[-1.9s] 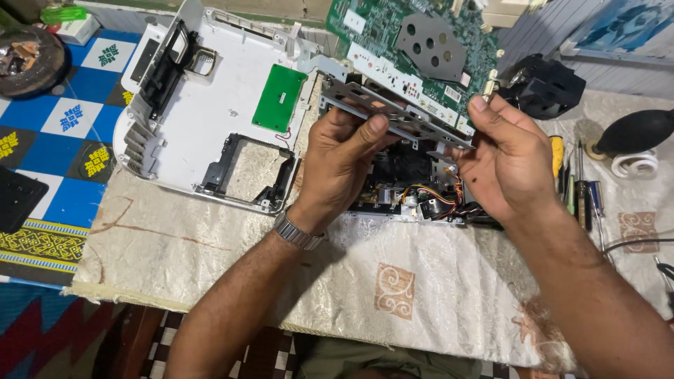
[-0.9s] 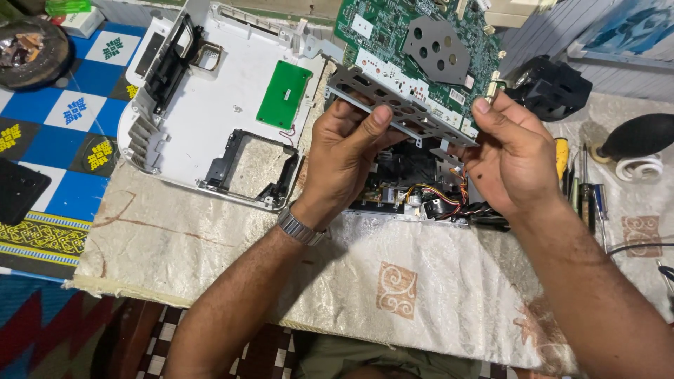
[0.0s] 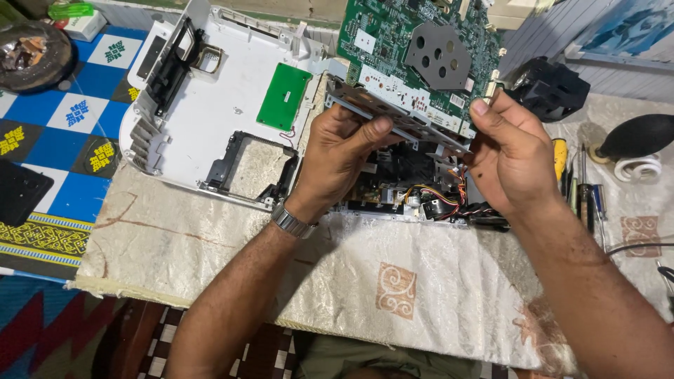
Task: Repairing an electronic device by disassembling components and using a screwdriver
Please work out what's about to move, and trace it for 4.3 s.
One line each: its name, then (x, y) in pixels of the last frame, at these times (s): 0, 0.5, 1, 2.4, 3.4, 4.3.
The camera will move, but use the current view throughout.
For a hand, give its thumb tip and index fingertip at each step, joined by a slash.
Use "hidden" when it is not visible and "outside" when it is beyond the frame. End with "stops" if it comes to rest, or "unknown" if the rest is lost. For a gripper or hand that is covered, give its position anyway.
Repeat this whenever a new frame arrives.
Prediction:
green circuit board: (421, 53) (423, 53) (423, 53) (422, 53) (417, 52) (394, 57)
perforated metal bracket: (398, 115) (397, 118) (397, 118) (396, 116) (392, 123) (372, 119)
left hand: (385, 125)/(383, 112) (384, 129)/(384, 116) (384, 122)/(382, 123) (362, 112)/(351, 126) (344, 105)/(348, 121) (314, 109)/(320, 99)
right hand: (477, 107)/(463, 95) (478, 108)/(462, 86) (474, 106)/(467, 85) (471, 105)/(470, 95) (465, 107)/(474, 113) (466, 107)/(460, 117)

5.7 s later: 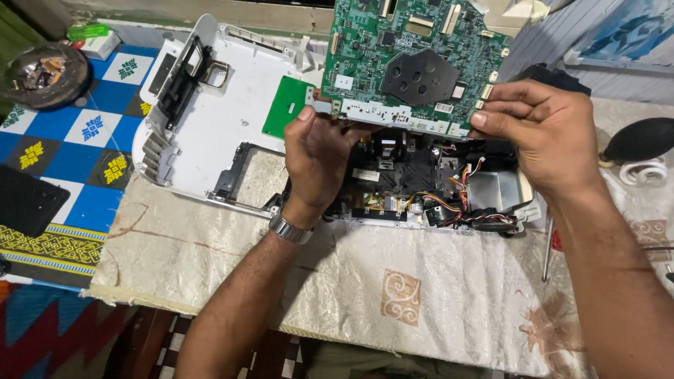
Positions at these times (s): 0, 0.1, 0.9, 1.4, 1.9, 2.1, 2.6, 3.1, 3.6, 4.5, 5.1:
green circuit board: (411, 63) (413, 63) (427, 64) (426, 64) (427, 60) (427, 63) (427, 63) (416, 75) (423, 68) (436, 67) (433, 66)
perforated metal bracket: (392, 126) (394, 129) (418, 133) (420, 134) (422, 131) (421, 132) (412, 131) (415, 133) stops
left hand: (309, 111)/(313, 146) (317, 109)/(324, 116) (349, 118)/(346, 113) (357, 125)/(352, 127) (356, 125)/(344, 124) (357, 126)/(345, 123) (354, 122)/(343, 120) (348, 106)/(344, 118) (345, 112)/(344, 110) (353, 118)/(364, 105) (362, 120)/(359, 110)
right hand: (476, 119)/(486, 98) (476, 119)/(486, 100) (495, 111)/(504, 93) (496, 113)/(505, 93) (493, 113)/(506, 86) (493, 108)/(503, 95) (483, 116)/(491, 117) (485, 124)/(488, 104) (486, 123)/(498, 103) (487, 119)/(496, 111) (488, 118)/(503, 111)

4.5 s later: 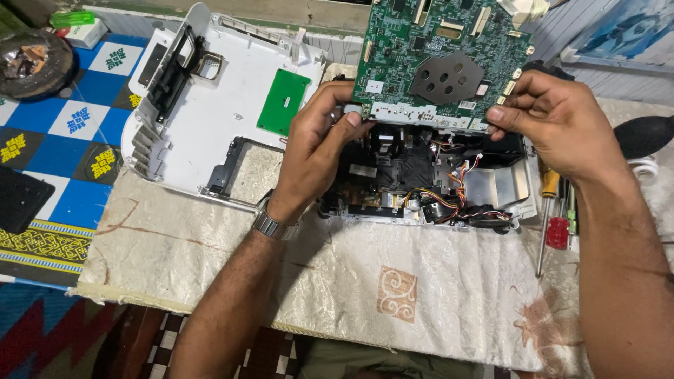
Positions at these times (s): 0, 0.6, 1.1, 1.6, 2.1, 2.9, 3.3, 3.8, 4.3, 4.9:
green circuit board: (440, 61) (437, 61) (436, 61) (435, 62) (431, 64) (419, 61) (418, 67) (407, 80) (403, 79) (406, 87)
perforated metal bracket: (419, 125) (419, 127) (421, 128) (419, 128) (417, 129) (415, 129) (418, 137) (423, 148) (424, 150) (428, 152)
left hand: (356, 112)/(366, 99) (364, 115)/(361, 105) (363, 120)/(352, 111) (362, 119)/(355, 114) (370, 111)/(350, 128) (364, 113)/(346, 115) (377, 133)/(366, 122) (378, 145)/(325, 143) (384, 146)/(331, 151) (385, 152)/(336, 158)
right hand: (489, 116)/(498, 108) (490, 115)/(505, 108) (491, 114)/(500, 106) (492, 114)/(508, 109) (490, 121)/(503, 112) (487, 125)/(495, 103) (499, 125)/(507, 104) (503, 130)/(508, 107) (559, 123)/(546, 111) (542, 145)/(536, 137)

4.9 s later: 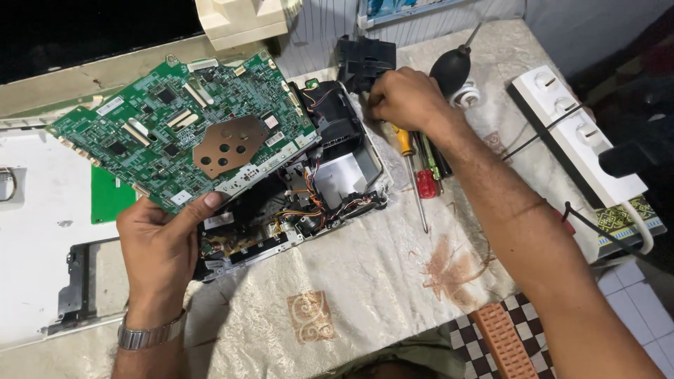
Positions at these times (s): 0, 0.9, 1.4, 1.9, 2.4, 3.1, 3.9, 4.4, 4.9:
yellow-handled screwdriver: (406, 153) (406, 153) (406, 153) (406, 153) (402, 139) (401, 112) (390, 101) (391, 97) (381, 105)
left hand: (212, 199)/(151, 235) (215, 197)/(151, 234) (214, 198)/(151, 234) (219, 194)/(196, 201) (214, 195)/(194, 191) (213, 199)/(199, 183) (213, 201)/(206, 182) (216, 195)/(169, 223) (214, 197)/(205, 192)
right hand: (376, 113)/(371, 107) (371, 118)/(370, 112) (374, 108)/(376, 103) (407, 148)/(403, 140) (404, 166)/(404, 165) (425, 126)/(432, 123) (420, 3)/(437, 10) (416, 9)/(423, 7) (376, 71)/(385, 70)

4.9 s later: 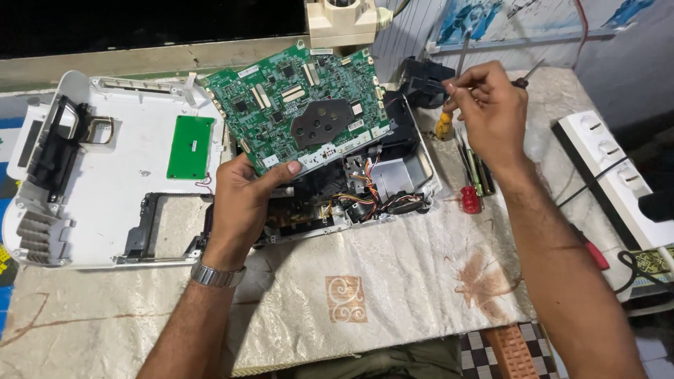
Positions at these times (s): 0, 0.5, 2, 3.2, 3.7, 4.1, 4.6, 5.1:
green circuit board: (300, 108) (302, 109) (292, 108) (289, 110) (280, 108) stops
perforated metal bracket: (331, 158) (333, 156) (324, 154) (321, 155) (314, 154) stops
yellow-handled screwdriver: (448, 116) (456, 129) (489, 148) (465, 107) (453, 101) (442, 96) (447, 78) (447, 76)
left hand: (298, 166)/(290, 161) (299, 166)/(291, 158) (297, 162)/(287, 149) (300, 163)/(289, 153) (294, 159)/(281, 150) stops
right hand: (451, 85)/(460, 85) (476, 101)/(453, 85) (430, 132)/(415, 124) (386, 105)/(396, 97) (379, 106)/(380, 100) (376, 113)/(382, 104) (381, 98)/(378, 93) (378, 97)/(382, 81)

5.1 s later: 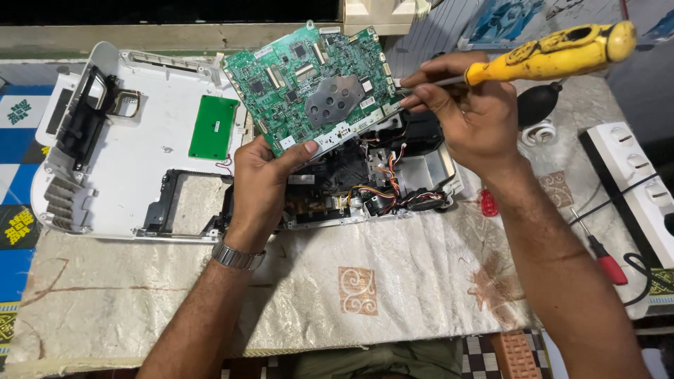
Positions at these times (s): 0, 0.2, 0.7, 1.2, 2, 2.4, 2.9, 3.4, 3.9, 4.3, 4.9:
green circuit board: (312, 88) (316, 90) (311, 87) (313, 92) (318, 95) (320, 99) (331, 96) (356, 98) (349, 93) (350, 94) (372, 96)
perforated metal bracket: (343, 140) (345, 142) (343, 137) (345, 142) (346, 144) (349, 149) (358, 148) (372, 156) (368, 152) (369, 151) (377, 152)
yellow-handled screwdriver: (495, 69) (492, 73) (519, 78) (515, 64) (510, 63) (494, 56) (612, 19) (551, 79) (532, 91) (539, 91) (627, 79)
left hand: (316, 147)/(309, 139) (318, 147)/(308, 141) (314, 144)/(307, 136) (317, 148)/(307, 139) (323, 142)/(311, 134) (329, 146)/(316, 136) (327, 150)/(319, 137) (334, 153)/(326, 135) (325, 149)/(305, 153) (320, 144)/(307, 136) (327, 141)/(288, 101)
right hand: (420, 86)/(426, 70) (417, 88)/(419, 81) (430, 84)/(431, 78) (414, 81)/(432, 73) (417, 83)/(416, 81) (411, 84)/(422, 83) (504, 55)/(506, 56) (496, 99)/(489, 105) (481, 108)/(473, 110) (488, 102)/(478, 105) (542, 81)/(528, 89)

